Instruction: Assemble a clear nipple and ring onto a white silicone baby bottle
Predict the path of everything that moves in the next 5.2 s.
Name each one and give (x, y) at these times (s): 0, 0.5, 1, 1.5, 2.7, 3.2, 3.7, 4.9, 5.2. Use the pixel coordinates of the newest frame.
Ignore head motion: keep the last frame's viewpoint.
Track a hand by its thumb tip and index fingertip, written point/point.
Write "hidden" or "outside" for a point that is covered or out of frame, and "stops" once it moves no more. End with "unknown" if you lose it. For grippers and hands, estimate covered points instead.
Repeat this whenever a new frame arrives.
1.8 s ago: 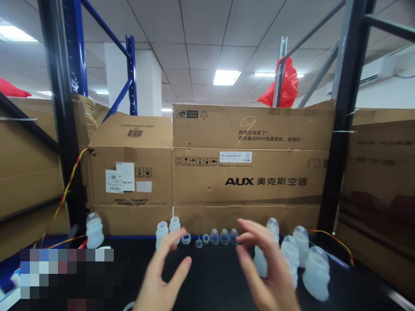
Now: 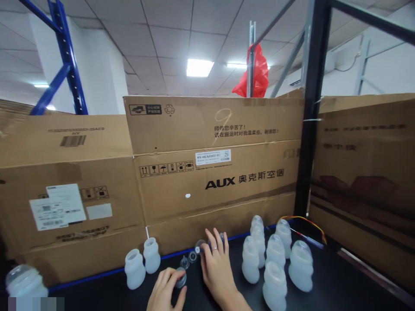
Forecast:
translucent screw ring: hidden (180, 283) (181, 279) (183, 281) (183, 279) (183, 279) (184, 280) (199, 293) (203, 282)
clear dome cap: (200, 247) (205, 255) (211, 268) (274, 263) (269, 264) (268, 258) (266, 250) (265, 253) (265, 253)
white baby bottle with nipple: (275, 287) (275, 287) (275, 287) (275, 287) (270, 286) (269, 273) (265, 267) (264, 271) (264, 271)
right hand: (205, 254)/(200, 248) (207, 269)/(199, 253) (208, 269)/(201, 263) (269, 261)/(269, 251) (261, 263)/(266, 249) (257, 264)/(264, 254) (256, 256)/(265, 240) (202, 300)/(200, 300) (207, 293)/(202, 265)

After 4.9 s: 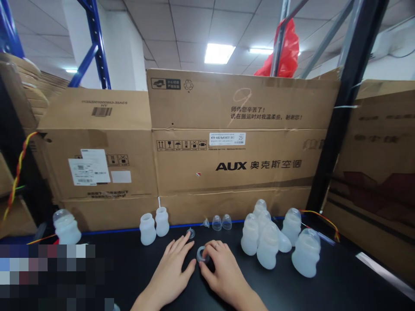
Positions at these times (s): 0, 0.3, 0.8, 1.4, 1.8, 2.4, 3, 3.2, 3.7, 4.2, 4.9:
translucent screw ring: (202, 255) (207, 248) (204, 252) (212, 247) (208, 245) (197, 262) (196, 275) (197, 273) (198, 272) (205, 256) (200, 258)
clear silicone nipple: (191, 233) (191, 233) (191, 233) (192, 238) (180, 250) (194, 258) (194, 262) (197, 260) (199, 257) (197, 253) (181, 250)
left hand: (192, 259)/(196, 244) (193, 259)/(199, 251) (189, 262)/(198, 246) (196, 244)/(201, 231) (184, 242)/(188, 239) (199, 258)/(193, 249) (202, 271)/(202, 270) (204, 271)/(203, 271) (208, 268)/(204, 270) (207, 261)/(206, 250) (201, 254)/(196, 261)
right hand: (205, 262)/(203, 261) (209, 257)/(206, 235) (209, 264)/(201, 244) (212, 238)/(210, 248) (214, 240)/(207, 241) (199, 260)/(192, 261) (197, 284)/(192, 286) (199, 285)/(193, 287) (200, 284)/(201, 298) (210, 239)/(200, 270) (198, 255)/(197, 274)

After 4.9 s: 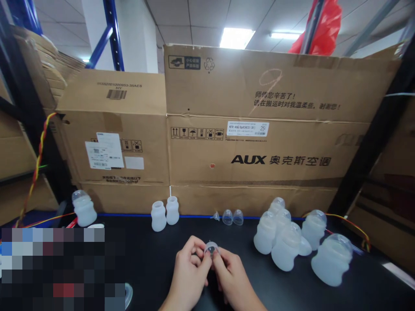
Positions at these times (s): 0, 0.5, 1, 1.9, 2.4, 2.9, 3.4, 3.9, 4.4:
translucent screw ring: (211, 251) (209, 253) (208, 254) (215, 244) (217, 263) (214, 255) (206, 244) (214, 259) (215, 262)
clear silicone nipple: (211, 247) (211, 245) (209, 248) (218, 237) (218, 258) (218, 245) (211, 237) (219, 255) (217, 258)
white silicone baby bottle: (158, 216) (158, 216) (158, 217) (213, 261) (216, 285) (210, 270) (200, 258) (204, 267) (206, 280)
left hand: (213, 247)/(207, 253) (191, 239)/(196, 224) (166, 216)/(159, 207) (220, 271)/(221, 241) (225, 289)/(229, 261) (218, 279)/(220, 260) (203, 245)/(202, 241) (218, 272)/(211, 246) (217, 268)/(215, 275)
right hand: (211, 248)/(207, 266) (210, 248)/(206, 253) (210, 250)/(206, 250) (220, 243)/(212, 238) (218, 255)/(210, 261) (217, 247)/(210, 259) (223, 246)/(216, 245) (218, 255)/(215, 254) (219, 269)/(212, 251)

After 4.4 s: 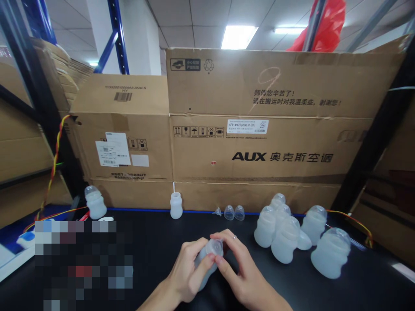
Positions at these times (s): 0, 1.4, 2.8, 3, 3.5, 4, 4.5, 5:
translucent screw ring: (215, 251) (248, 221) hidden hidden hidden (225, 225) (216, 231) (212, 240)
clear silicone nipple: (217, 247) (250, 215) hidden hidden hidden hidden hidden hidden
white silicone baby bottle: (206, 266) (247, 231) (247, 231) (247, 231) (241, 231) (215, 245) (202, 242) (195, 251)
clear dome cap: (230, 213) (230, 213) (254, 208) (251, 210) (245, 213) (227, 222) (221, 227) (219, 238)
left hand: (216, 256)/(215, 263) (186, 223)/(188, 207) (186, 226)/(188, 212) (186, 226)/(188, 212) (186, 226)/(188, 212) (207, 248)/(203, 221) (213, 253)/(210, 239) (203, 260)/(200, 261)
right hand: (218, 256)/(212, 241) (218, 235)/(214, 220) (253, 211)/(261, 201) (249, 212)/(256, 202) (244, 216)/(249, 203) (227, 228)/(234, 209) (223, 230)/(221, 217) (220, 240)/(214, 230)

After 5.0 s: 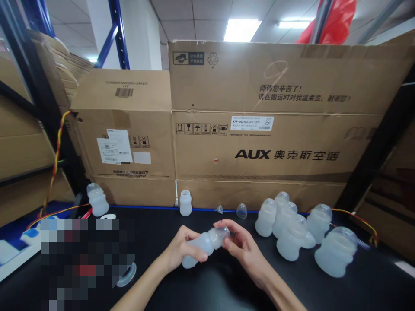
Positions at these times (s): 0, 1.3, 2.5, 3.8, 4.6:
translucent screw ring: (215, 238) hidden (253, 218) stops
white silicone baby bottle: (198, 249) (245, 232) (252, 228) stops
clear dome cap: (222, 236) (251, 216) (254, 214) stops
translucent screw ring: (126, 275) hidden hidden (198, 238) (197, 234)
left hand: (206, 258)/(203, 258) (227, 272)/(221, 241) (132, 268)/(153, 237) (200, 242)/(204, 240) (198, 243)/(201, 243)
right hand: (224, 238)/(217, 228) (248, 217)/(253, 204) (221, 248)/(211, 236) (220, 249)/(211, 239) (220, 248)/(210, 240)

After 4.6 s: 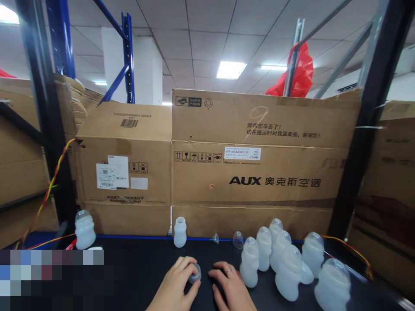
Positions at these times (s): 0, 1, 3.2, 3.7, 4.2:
right hand: (219, 291)/(208, 279) (213, 262)/(214, 247) unknown

